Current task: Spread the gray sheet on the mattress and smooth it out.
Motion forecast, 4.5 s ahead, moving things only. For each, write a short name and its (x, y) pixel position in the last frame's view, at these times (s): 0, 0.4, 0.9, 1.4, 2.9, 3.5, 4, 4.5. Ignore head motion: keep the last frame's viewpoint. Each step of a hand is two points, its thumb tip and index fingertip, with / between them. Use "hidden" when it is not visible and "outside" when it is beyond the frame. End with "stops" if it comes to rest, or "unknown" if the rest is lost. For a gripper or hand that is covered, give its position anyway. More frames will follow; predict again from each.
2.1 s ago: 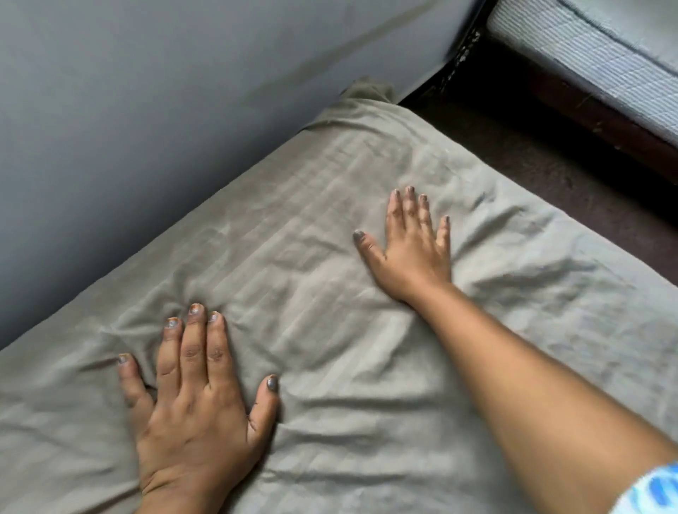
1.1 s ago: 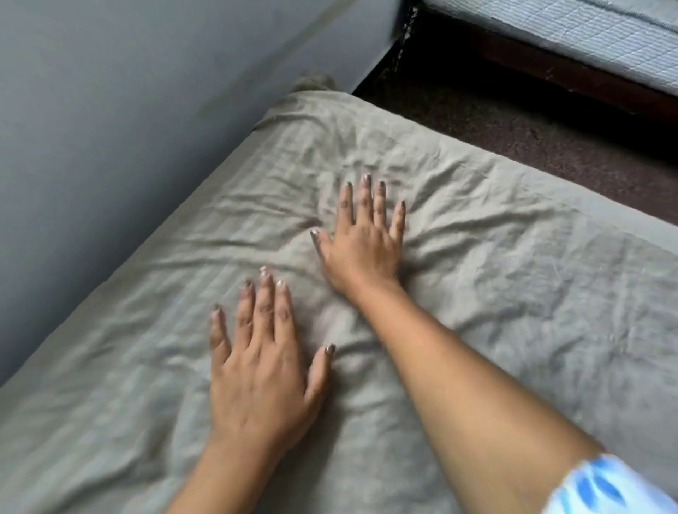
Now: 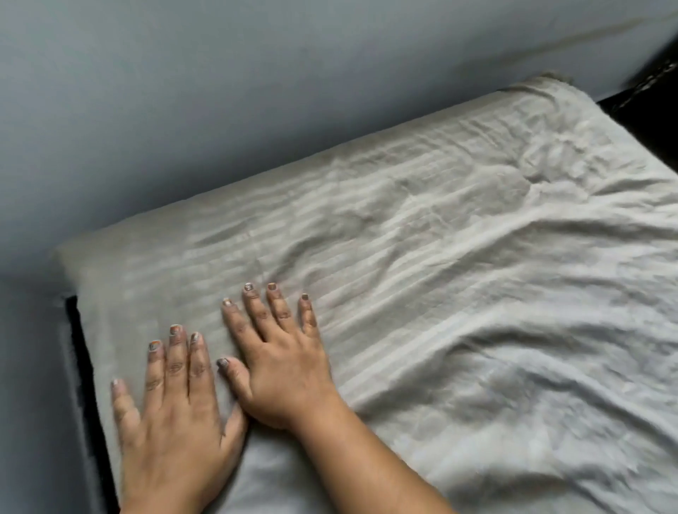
gray bed sheet: (424, 318) (374, 319) (408, 355) (528, 502) outside outside outside outside
left hand: (243, 398)/(194, 350) (247, 434)/(189, 391) outside/(229, 454) outside outside outside outside unknown
right hand: (223, 358)/(229, 301) (393, 310)/(431, 268) (340, 407)/(368, 334) outside/(448, 434) outside outside outside outside

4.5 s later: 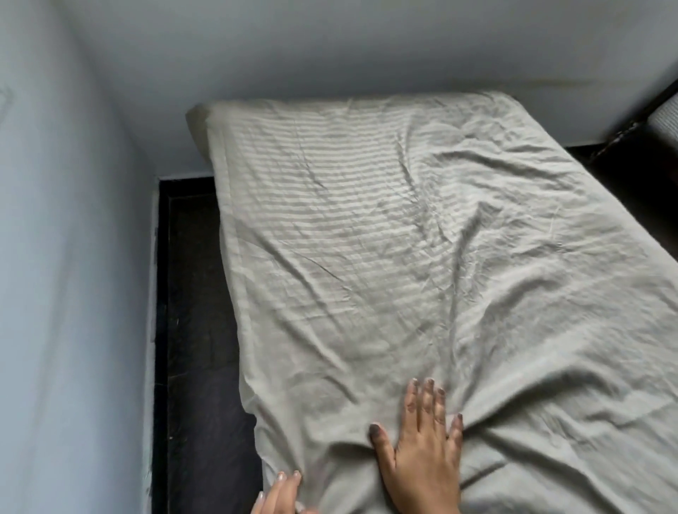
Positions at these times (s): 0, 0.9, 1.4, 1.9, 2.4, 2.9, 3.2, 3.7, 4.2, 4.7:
gray bed sheet: (434, 318) (510, 454) (537, 512) (542, 500) outside outside outside outside outside outside
right hand: (378, 407)/(411, 398) outside outside outside outside outside outside outside outside outside

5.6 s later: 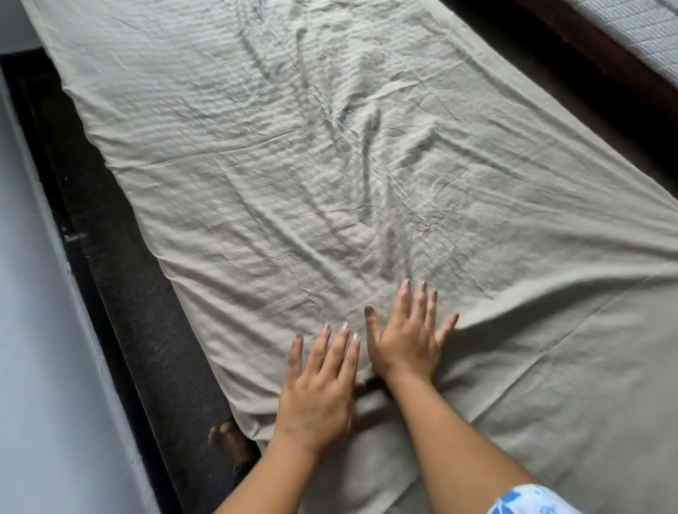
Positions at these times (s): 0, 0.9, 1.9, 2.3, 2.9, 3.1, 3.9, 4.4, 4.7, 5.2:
gray bed sheet: (366, 201) (411, 217) (459, 265) (469, 278) (508, 374) (522, 385) (523, 414) (565, 445) (601, 481) outside
left hand: (352, 386)/(348, 353) (416, 373)/(395, 344) (381, 331)/(391, 299) (367, 313)/(388, 297) (409, 421)/(457, 440) (414, 429)/(452, 439) (489, 501)/(499, 505) outside outside outside
right hand: (370, 305)/(409, 280) (415, 319)/(451, 290) (399, 305)/(436, 294) (398, 301)/(436, 289) (418, 477)/outside (419, 502)/outside outside outside outside outside

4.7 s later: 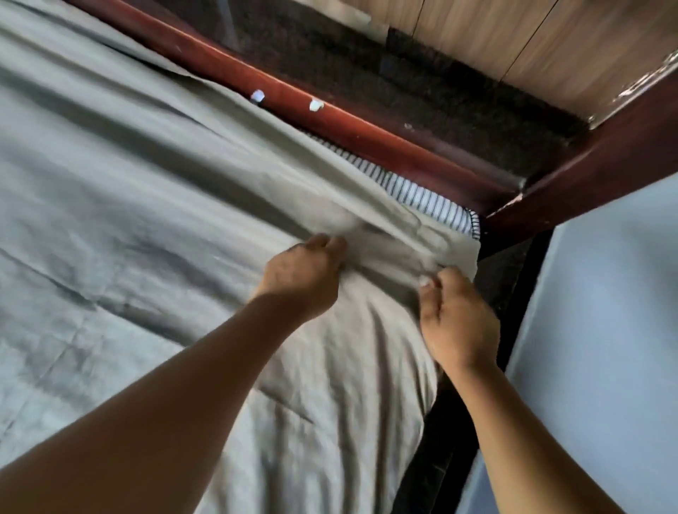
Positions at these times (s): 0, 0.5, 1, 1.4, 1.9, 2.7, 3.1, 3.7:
gray bed sheet: (185, 265) (237, 222) (236, 228) (236, 226) (175, 234) (181, 173) (155, 270) (142, 250)
left hand: (332, 259)/(341, 252) (377, 158)/(382, 146) (411, 221)/(406, 181) (393, 219)/(393, 183) (271, 205)/(256, 160) (277, 137)/(261, 104) (201, 170)/(174, 128) (165, 277)/(141, 237)
right hand: (428, 280)/(435, 288) (474, 206)/(476, 205) (408, 224)/(445, 199) (410, 222)/(447, 207) (294, 224)/(320, 173) (256, 166)/(304, 130) (233, 202)/(262, 143) (219, 276)/(216, 224)

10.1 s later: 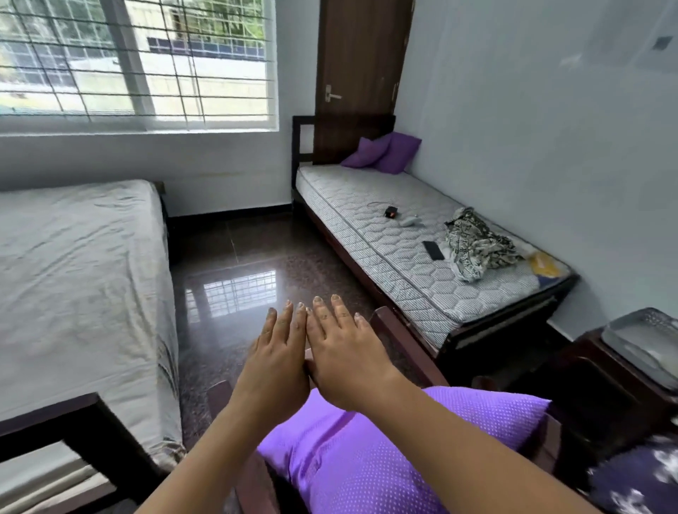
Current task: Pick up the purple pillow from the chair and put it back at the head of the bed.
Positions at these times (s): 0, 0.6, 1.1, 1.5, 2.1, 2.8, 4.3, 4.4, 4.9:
gray bed sheet: (79, 291) (79, 291) (79, 291) (79, 291) (79, 291) (79, 291) (79, 291) outside outside
left hand: (303, 356)/(299, 301) (389, 336)/(368, 290) (388, 311)/(368, 278) (417, 295)/(413, 280) (351, 253)/(341, 241) (264, 222)/(251, 221) outside outside (9, 493)/outside
right hand: (306, 356)/(307, 304) (391, 333)/(373, 293) (392, 312)/(369, 274) (412, 290)/(390, 281) (351, 249)/(326, 241) (265, 212)/(244, 214) (10, 451)/outside outside outside

